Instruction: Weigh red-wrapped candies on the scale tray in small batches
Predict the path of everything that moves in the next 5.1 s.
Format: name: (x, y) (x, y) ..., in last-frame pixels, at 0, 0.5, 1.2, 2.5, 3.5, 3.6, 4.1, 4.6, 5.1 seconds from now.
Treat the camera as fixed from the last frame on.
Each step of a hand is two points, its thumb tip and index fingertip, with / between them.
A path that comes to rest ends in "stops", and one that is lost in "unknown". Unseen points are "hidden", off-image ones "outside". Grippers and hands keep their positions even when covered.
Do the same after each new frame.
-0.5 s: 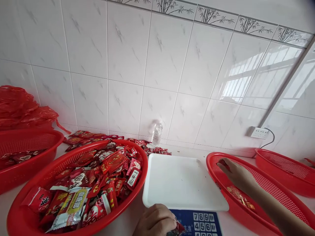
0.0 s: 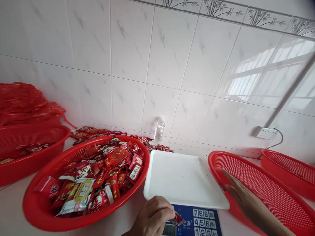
dark red candy with white lettering: (177, 218) (176, 208) (183, 184) stops
flat red packet with gold emblem: hidden hidden hidden (131, 175) (167, 169) stops
dark red candy with heart label: hidden hidden hidden hidden hidden hidden (197, 177) (192, 182) (192, 178)
left hand: (167, 216)/(175, 218) (165, 204)/(177, 205) (127, 174)/(133, 158) (128, 174)/(133, 156) (133, 160)/(144, 152) (140, 160)/(149, 149) (201, 187)/(198, 163) (203, 193)/(186, 194) (194, 177)/(188, 188)

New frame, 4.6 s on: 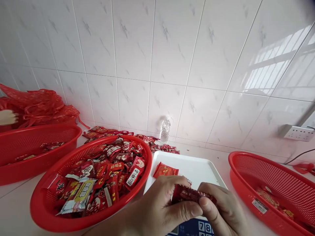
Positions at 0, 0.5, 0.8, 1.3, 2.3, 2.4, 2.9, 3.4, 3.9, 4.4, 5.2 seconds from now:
dark red candy with heart label: (192, 195) (191, 191) (190, 192) (181, 199) (178, 197) (178, 198) (183, 198) (184, 198) (185, 198) stops
left hand: (205, 212)/(184, 210) (192, 191)/(186, 204) (187, 189)/(184, 199) (192, 203)/(177, 204) (184, 202)/(185, 198) (187, 203)/(185, 199) (187, 197)/(184, 191) (182, 195)/(175, 204) (181, 193)/(178, 201) (182, 192)/(181, 202) (184, 195)/(180, 207)
right hand: (197, 201)/(200, 214) (198, 205)/(189, 192) (193, 205)/(187, 193) (198, 208)/(193, 200) (194, 205)/(186, 206) (197, 205)/(191, 209) (194, 202)/(188, 184) (185, 207)/(184, 200) (186, 207)/(185, 202) (185, 206)/(185, 201) (186, 210)/(185, 204)

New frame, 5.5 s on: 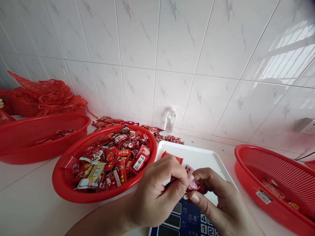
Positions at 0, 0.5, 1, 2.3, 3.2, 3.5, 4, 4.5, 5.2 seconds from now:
dark red candy with heart label: (191, 184) (204, 167) (197, 157) (194, 168) (203, 171) stops
dark red candy with heart label: hidden hidden hidden hidden hidden hidden (156, 163) (173, 175) (172, 177)
left hand: (187, 180)/(187, 189) (193, 175)/(185, 149) (186, 170)/(185, 165) (191, 202)/(194, 185) (129, 158)/(134, 153) (124, 150)/(130, 149) (161, 161)/(167, 155) (176, 163)/(177, 157) (126, 158)/(128, 156)
right hand: (189, 194)/(189, 187) (202, 179)/(208, 175) (197, 161)/(199, 162) (195, 171)/(188, 164) (197, 175)/(189, 163) (196, 177)/(188, 163) (199, 174)/(190, 162) (198, 175)/(190, 161) (197, 174)/(189, 162)

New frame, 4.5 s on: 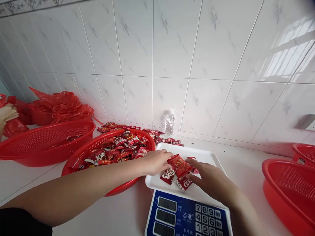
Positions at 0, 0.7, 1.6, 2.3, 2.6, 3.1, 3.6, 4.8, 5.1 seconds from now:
dark red candy with white lettering: (184, 182) (184, 182) (184, 182) (184, 182) (184, 182) (184, 182) (184, 182) (187, 169) (187, 166)
flat red packet with gold emblem: (179, 165) (179, 165) (179, 165) (179, 165) (179, 165) (179, 165) (179, 165) (188, 157) (189, 155)
left hand: (171, 163)/(173, 157) (126, 159)/(127, 157) (140, 159)/(142, 159) (128, 154)/(128, 152) (132, 145)/(133, 146) (138, 147)/(136, 146) (143, 158)/(142, 155) (199, 174)/(195, 167) (196, 159)/(189, 158)
right hand: (191, 174)/(185, 161) (190, 173)/(184, 162) (188, 178)/(180, 166) (187, 178)/(179, 165) (187, 177)/(179, 165) (187, 177)/(179, 166) (187, 177)/(180, 165) (202, 167)/(194, 156) (201, 164)/(194, 155)

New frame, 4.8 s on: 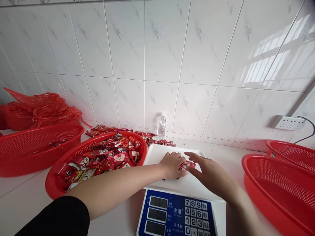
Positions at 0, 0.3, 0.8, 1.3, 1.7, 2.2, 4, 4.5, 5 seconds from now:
dark red candy with white lettering: (177, 168) (177, 165) (180, 155) (190, 150) (259, 151) hidden hidden hidden hidden
flat red packet with gold emblem: (177, 157) (178, 155) (181, 152) (190, 151) (259, 151) hidden hidden hidden hidden
left hand: (188, 172)/(185, 166) (185, 159)/(179, 158) (181, 133)/(182, 145) (177, 145)/(186, 146) (150, 182)/(155, 170) (151, 183)/(157, 172) (153, 193)/(158, 183) (138, 169)/(144, 167) (136, 165)/(137, 163)
right hand: (189, 165)/(183, 155) (189, 163)/(183, 154) (173, 159)/(182, 137) (186, 151)/(184, 139) (251, 152)/(252, 141) unknown

